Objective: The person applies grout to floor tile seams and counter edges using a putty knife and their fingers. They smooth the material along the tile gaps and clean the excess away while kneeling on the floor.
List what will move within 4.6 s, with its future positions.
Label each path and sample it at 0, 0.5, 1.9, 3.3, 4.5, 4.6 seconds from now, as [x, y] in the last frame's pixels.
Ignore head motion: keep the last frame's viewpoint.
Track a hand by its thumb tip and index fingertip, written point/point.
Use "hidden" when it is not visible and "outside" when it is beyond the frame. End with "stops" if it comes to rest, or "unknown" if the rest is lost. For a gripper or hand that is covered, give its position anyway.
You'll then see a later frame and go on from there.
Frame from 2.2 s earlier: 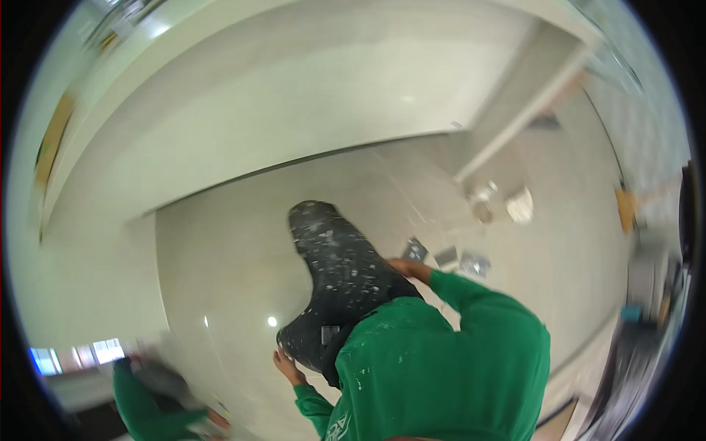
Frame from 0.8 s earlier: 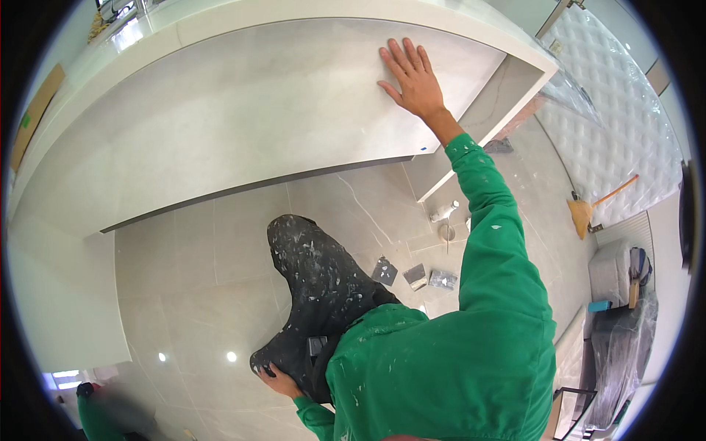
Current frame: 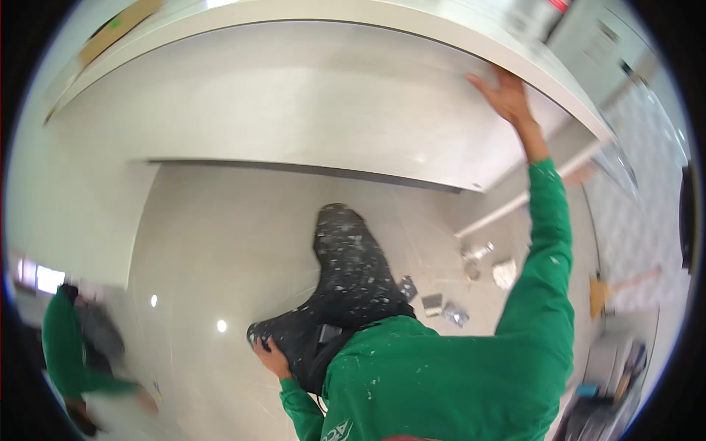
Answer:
gray metal scraper blade with white smear: [456, 314] [456, 314] [456, 314] [402, 235] [538, 161] [546, 154]
left hand: [270, 340]/[259, 338] [273, 336]/[260, 335] [248, 322]/[240, 326] [326, 256]/[322, 241] [250, 290]/[252, 287] [247, 293]/[249, 289]
right hand: [471, 78]/[490, 53] [456, 71]/[474, 43] [409, 290]/[415, 289] [400, 230]/[409, 225] [535, 171]/[543, 162] [542, 163]/[552, 155]

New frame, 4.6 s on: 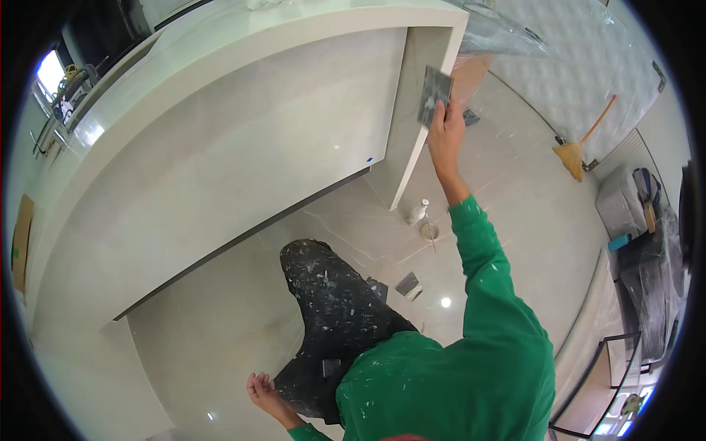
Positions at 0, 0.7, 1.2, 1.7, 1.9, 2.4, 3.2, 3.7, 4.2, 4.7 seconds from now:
gray metal scraper blade with white smear: [435, 97] [420, 42] [413, 47] [414, 48] [412, 56] [410, 78] [405, 62] [412, 70] [408, 46] [413, 52]
left hand: [253, 378]/[253, 373] [258, 402]/[258, 397] stops
right hand: [436, 108]/[443, 92] [423, 51]/[432, 31] [422, 54]/[424, 35] [421, 50]/[421, 33] [417, 59]/[418, 42] [414, 78]/[416, 61] [412, 75]/[414, 59] [415, 66]/[417, 53] [413, 50]/[412, 36] [416, 54]/[416, 31]

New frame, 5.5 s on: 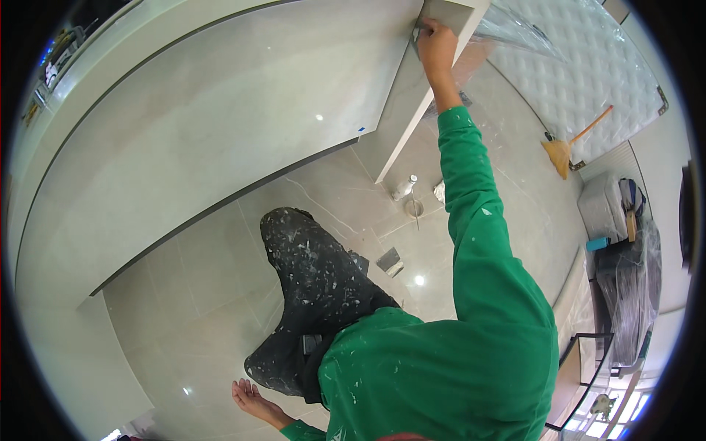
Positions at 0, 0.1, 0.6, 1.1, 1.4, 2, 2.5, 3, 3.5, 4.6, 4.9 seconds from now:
gray metal scraper blade with white smear: [418, 35] [425, 19] [432, 19] [430, 15] [435, 16] [410, 65] [400, 89] [415, 54] [409, 57] [415, 48] [418, 42]
right hand: [427, 28]/[426, 18] [430, 24]/[431, 14] [433, 20]/[441, 5] [442, 16]/[441, 6] [450, 19]/[448, 7] [419, 57]/[417, 48] [410, 86]/[407, 79] [424, 61]/[424, 51] [416, 58]/[415, 50] [423, 52]/[421, 44] [428, 50]/[427, 41]

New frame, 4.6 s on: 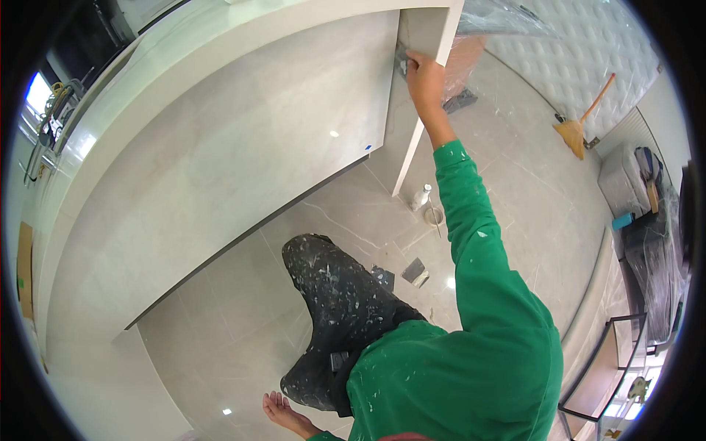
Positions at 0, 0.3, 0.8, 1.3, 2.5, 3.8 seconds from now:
gray metal scraper blade with white smear: [403, 60] [405, 53] [409, 58] [399, 81] [400, 131] [266, 384]
right hand: [412, 63]/[408, 54] [416, 59]/[413, 50] [416, 62]/[412, 54] [412, 74]/[407, 66] [416, 127]/[409, 122] [356, 74]/[391, 51]

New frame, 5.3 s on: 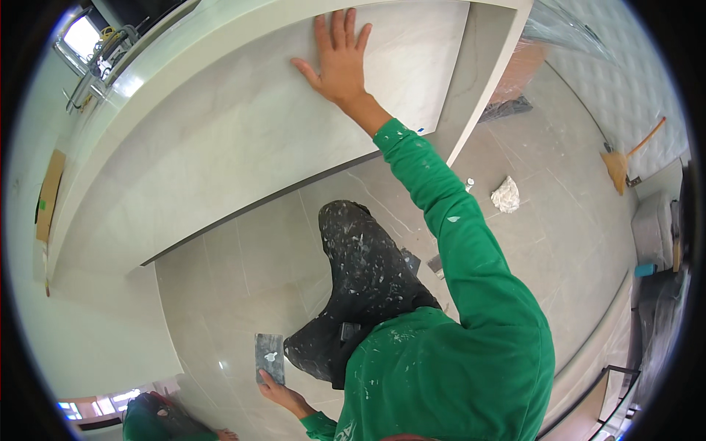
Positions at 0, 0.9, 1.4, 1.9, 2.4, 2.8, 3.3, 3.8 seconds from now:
gray metal scraper blade with white smear: [269, 358] [279, 353] [312, 327] [321, 323] [320, 317] [314, 298] [318, 234] [318, 232]
left hand: [260, 373]/[265, 368] [274, 367]/[284, 371] [300, 338]/[303, 332] [300, 334]/[308, 336] [301, 320]/[302, 314] [290, 337]/[281, 334] [315, 351]/[300, 356] unknown
right hand: [292, 62]/[321, 18] [222, 243]/[217, 237] [305, 305]/[302, 303] [314, 297]/[320, 298] [303, 301]/[295, 311] [312, 303]/[297, 295] [328, 237]/[308, 223] [329, 237]/[309, 223]

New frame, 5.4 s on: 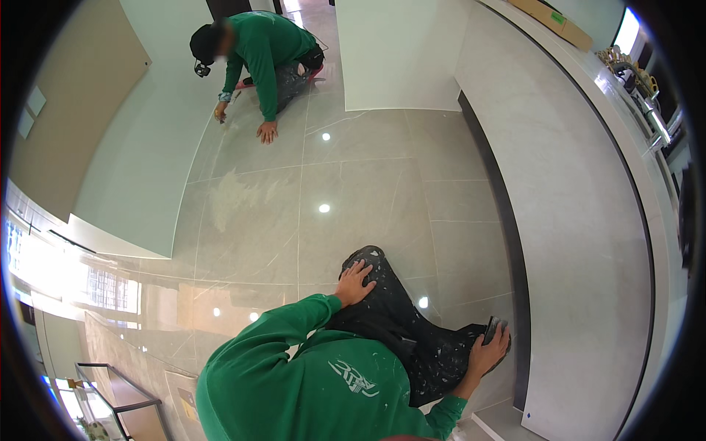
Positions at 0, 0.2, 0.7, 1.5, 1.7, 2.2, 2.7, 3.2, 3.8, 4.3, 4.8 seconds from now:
gray metal scraper blade with white smear: [491, 330] [491, 330] [491, 330] [491, 331] [492, 330] [493, 330] [490, 335] [548, 416] hidden hidden [550, 320]

